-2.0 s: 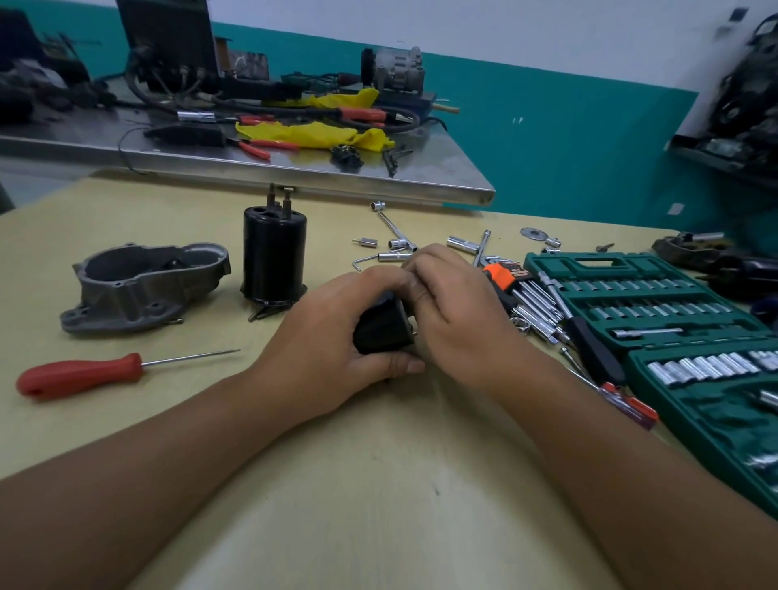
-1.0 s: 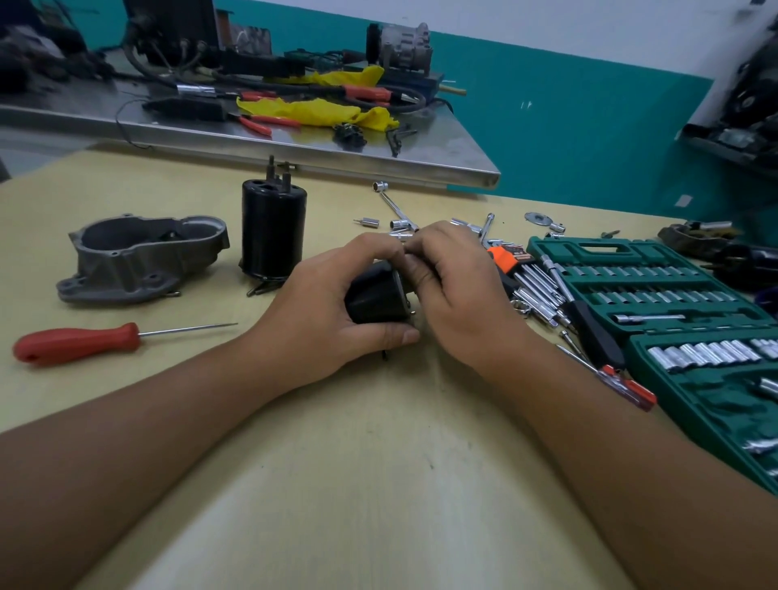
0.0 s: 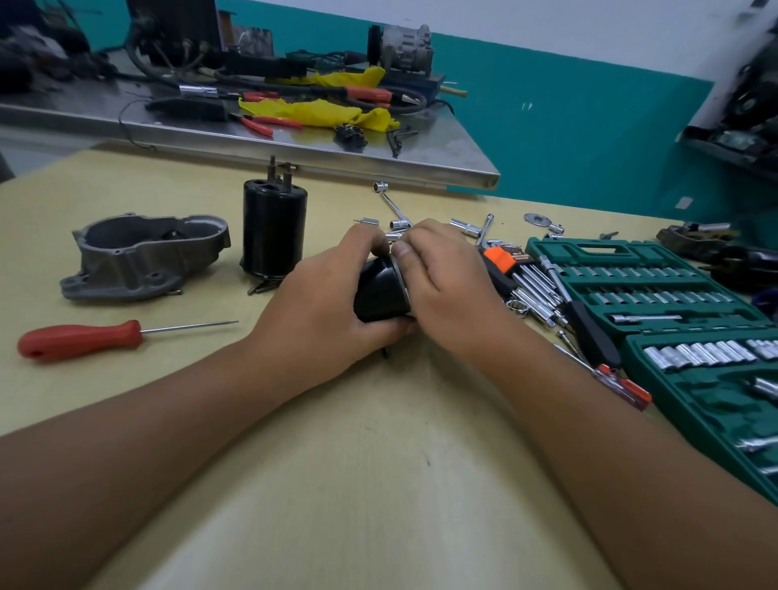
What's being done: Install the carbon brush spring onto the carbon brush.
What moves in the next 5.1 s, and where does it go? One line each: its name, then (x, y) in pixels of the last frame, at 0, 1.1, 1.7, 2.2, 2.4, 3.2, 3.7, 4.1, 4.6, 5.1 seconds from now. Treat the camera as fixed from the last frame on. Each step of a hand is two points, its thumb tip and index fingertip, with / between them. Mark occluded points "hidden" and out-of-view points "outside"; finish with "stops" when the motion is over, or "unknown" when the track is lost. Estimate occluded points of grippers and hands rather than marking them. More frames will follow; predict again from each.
starter drive assembly with black solenoid and pinion: (383, 291) (386, 306) (245, 125) (220, 140) (273, 175) (354, 303) stops
red-handled screwdriver: (109, 336) (109, 336) (109, 336) (261, 379) (308, 368) (558, 218) (501, 223) (490, 243) (478, 252) (464, 259)
left hand: (417, 324)/(387, 257) (412, 326)/(414, 264) (252, 136)/(198, 96) (180, 104)/(150, 103) (250, 148)/(224, 139) (343, 305)/(350, 276) (348, 300)/(356, 283) (345, 299)/(351, 278) stops
right hand: (401, 241)/(402, 263) (410, 258)/(395, 263) (261, 335)/(269, 325) (291, 359)/(296, 357) (294, 380)/(305, 351) (545, 179)/(515, 187) (459, 218)/(476, 206) (457, 224)/(489, 211) (449, 238)/(477, 223) (437, 240)/(465, 230)

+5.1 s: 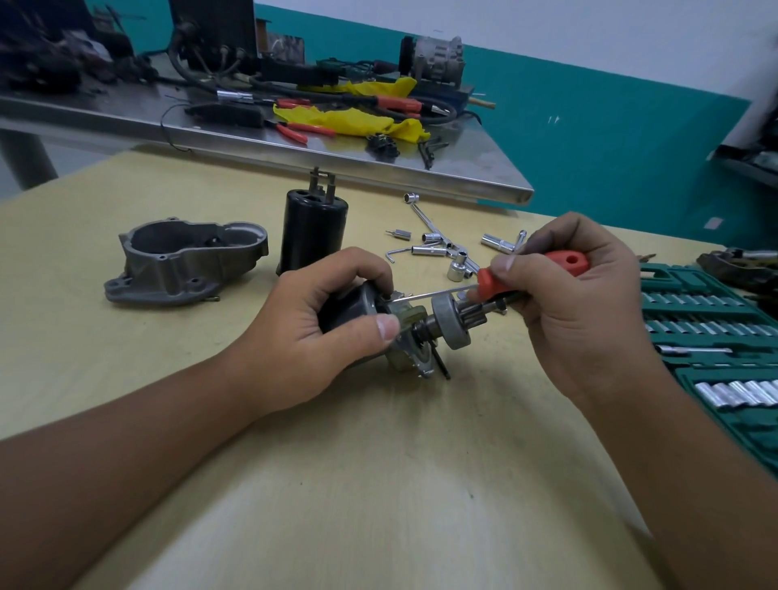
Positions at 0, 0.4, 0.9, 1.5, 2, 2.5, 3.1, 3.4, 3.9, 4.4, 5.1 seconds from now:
starter drive assembly with black solenoid and pinion: (401, 322) (401, 323) (401, 325) (402, 326) (401, 326) (401, 326) (400, 323) (399, 321) (388, 312) (390, 315) (385, 311)
red-handled screwdriver: (504, 279) (508, 273) (509, 268) (514, 268) (513, 267) (517, 260) (515, 247) (515, 247) (506, 257) (507, 261) (500, 274)
left hand: (394, 316)/(394, 298) (394, 317)/(394, 295) (393, 320)/(397, 296) (393, 320)/(396, 296) (392, 319)/(394, 299) (397, 323)/(397, 298) (399, 319)/(396, 294) (399, 321)/(396, 294) (381, 306)/(385, 285) (383, 311)/(388, 285) (380, 312)/(383, 285)
right hand: (492, 264)/(521, 255) (498, 256)/(529, 250) (501, 258)/(528, 238) (506, 255)/(533, 243) (509, 258)/(534, 234) (520, 234)/(546, 203) (538, 224)/(543, 195) (536, 225)/(533, 217) (517, 267)/(522, 233) (521, 260)/(527, 247) (520, 264)/(510, 283)

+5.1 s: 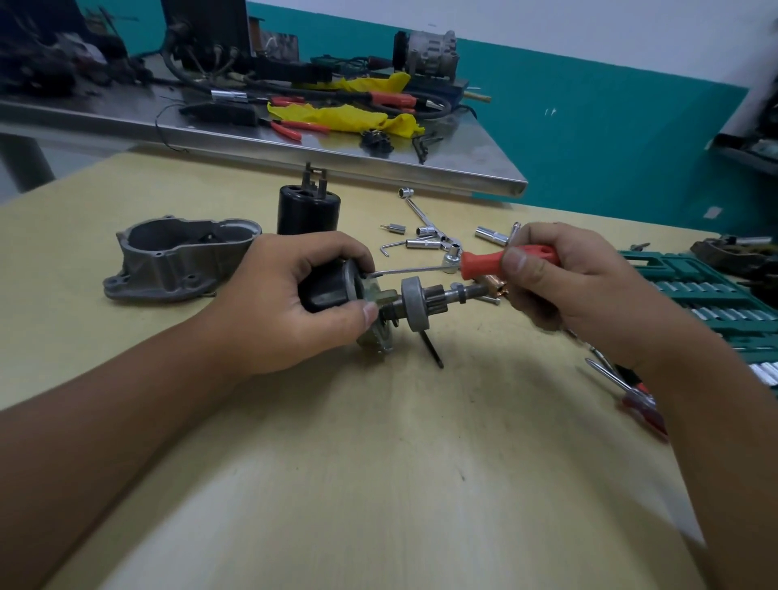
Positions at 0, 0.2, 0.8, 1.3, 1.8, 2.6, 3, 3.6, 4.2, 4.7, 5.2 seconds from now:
starter drive assembly with black solenoid and pinion: (376, 300) (373, 301) (372, 303) (373, 300) (371, 298) (370, 297) (371, 299) (375, 301) (371, 297) (376, 300) (372, 271)
red-handled screwdriver: (489, 263) (488, 262) (488, 259) (482, 254) (480, 265) (484, 260) (483, 261) (485, 264) (480, 276) (497, 284) (483, 309)
left hand: (370, 302)/(373, 276) (367, 305)/(370, 278) (368, 308)/(369, 279) (367, 306)/(368, 277) (364, 303)/(368, 276) (367, 305)/(368, 277) (366, 309)/(368, 278) (368, 317)/(372, 282) (370, 316)/(371, 280) (377, 325)/(379, 283) (354, 274)/(368, 247)
right hand: (505, 252)/(498, 272) (487, 263)/(495, 258) (494, 273)/(505, 256) (478, 258)/(494, 234) (491, 242)/(490, 261) (498, 269)/(500, 254) (491, 258)/(500, 259) (485, 267)/(499, 258) (486, 253)/(496, 286) (497, 246)/(521, 298) (471, 307)/(494, 310)

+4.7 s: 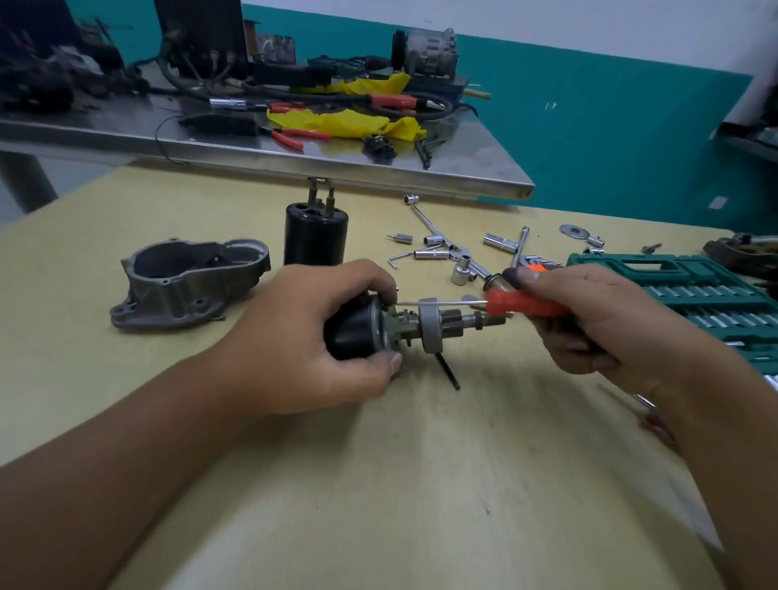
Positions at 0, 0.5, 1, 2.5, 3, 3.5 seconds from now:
starter drive assembly with black solenoid and pinion: (391, 327) (392, 256) (387, 247) (369, 278) (458, 317) (415, 342)
red-handled screwdriver: (513, 302) (496, 316) (477, 307) stops
copper-coloured solenoid plunger: (498, 285) (498, 285) hidden (497, 288) (608, 221) (576, 191)
left hand: (394, 356)/(393, 310) (368, 300)/(381, 270) (360, 292)/(376, 279) (374, 325)/(340, 306) (480, 400)/(449, 361) (340, 233)/(297, 158)
right hand: (514, 266)/(540, 319) (485, 324)/(509, 326) (443, 309)/(456, 254) (493, 283)/(496, 276) (626, 199)/(634, 198) (593, 180)/(622, 152)

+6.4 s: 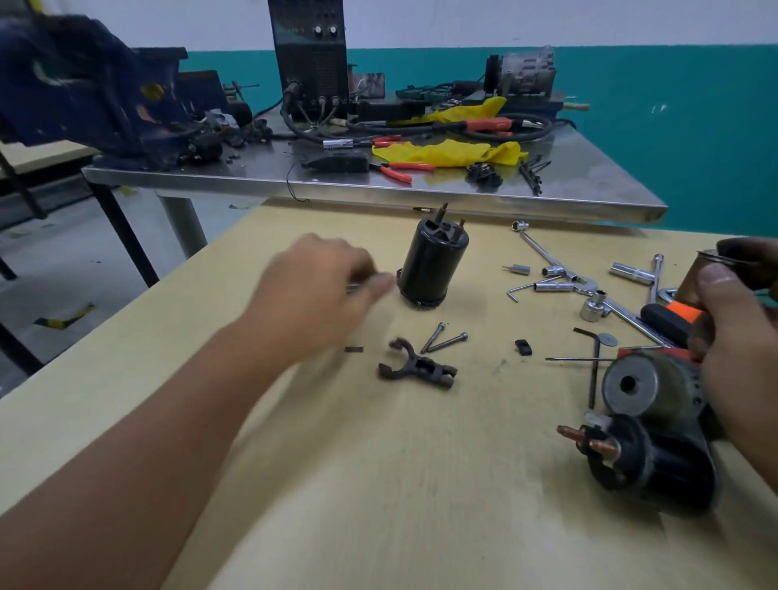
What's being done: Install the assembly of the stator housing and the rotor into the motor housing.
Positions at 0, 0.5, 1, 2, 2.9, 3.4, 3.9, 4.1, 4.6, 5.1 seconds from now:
copper-coloured solenoid plunger: (704, 276) (701, 278) (697, 281) (550, 369) (528, 363) (498, 458) (478, 478) (478, 478) (460, 466) (534, 384)
wire coil spring: hidden hidden (398, 309) (506, 393) (528, 411) hidden hidden hidden hidden hidden
black plastic fork lever: (418, 366) (418, 366) (418, 366) hidden hidden (426, 362) (446, 317) (475, 348) (436, 334) (439, 349)
left hand: (400, 283)/(373, 285) (331, 313)/(331, 306) (405, 337)/(422, 299) (525, 424)/(519, 351) (537, 384)/(521, 306) (421, 377)/(429, 338) (434, 337)/(455, 310) (470, 378)/(496, 359) (436, 332)/(472, 304) (457, 336)/(476, 324)

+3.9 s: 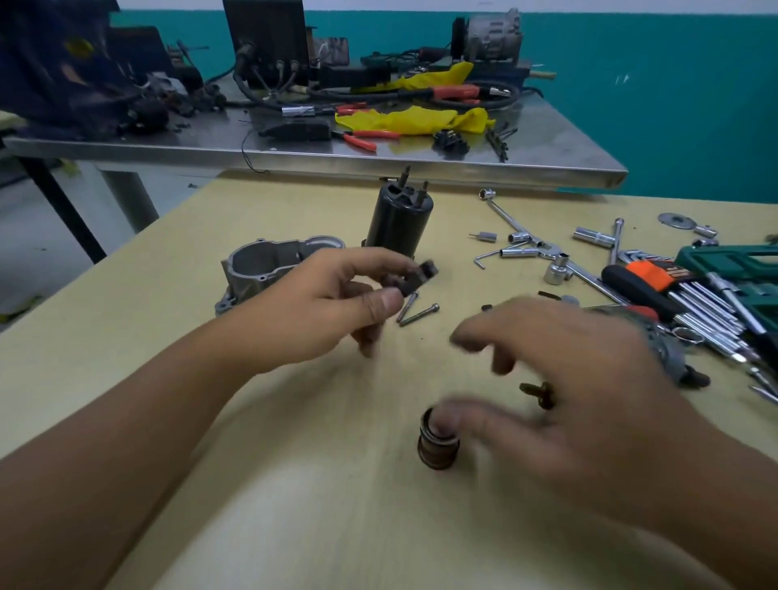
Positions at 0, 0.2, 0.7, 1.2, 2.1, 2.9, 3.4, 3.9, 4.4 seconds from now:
copper-coloured solenoid plunger: (439, 440) (439, 440) (424, 429) (491, 337) (495, 340) hidden hidden (503, 347) (512, 336)
wire coil spring: hidden hidden hidden hidden (536, 365) hidden hidden (540, 361) (549, 349)
black plastic fork lever: (408, 282) (435, 309) (396, 297) (395, 309) (411, 339) (408, 359) (384, 381) (456, 335) (406, 374)
left hand: (397, 303)/(419, 275) (432, 340)/(458, 321) (397, 296)/(433, 266) (414, 295)/(433, 281) (445, 317)/(464, 306) (447, 325)/(471, 327) (459, 360)/(461, 354) (467, 360)/(470, 341) (474, 338)/(480, 330)
right hand: (442, 404)/(453, 346) (509, 313)/(509, 304) (401, 474)/(426, 445) (482, 342)/(465, 296) (469, 357)/(492, 294) unknown

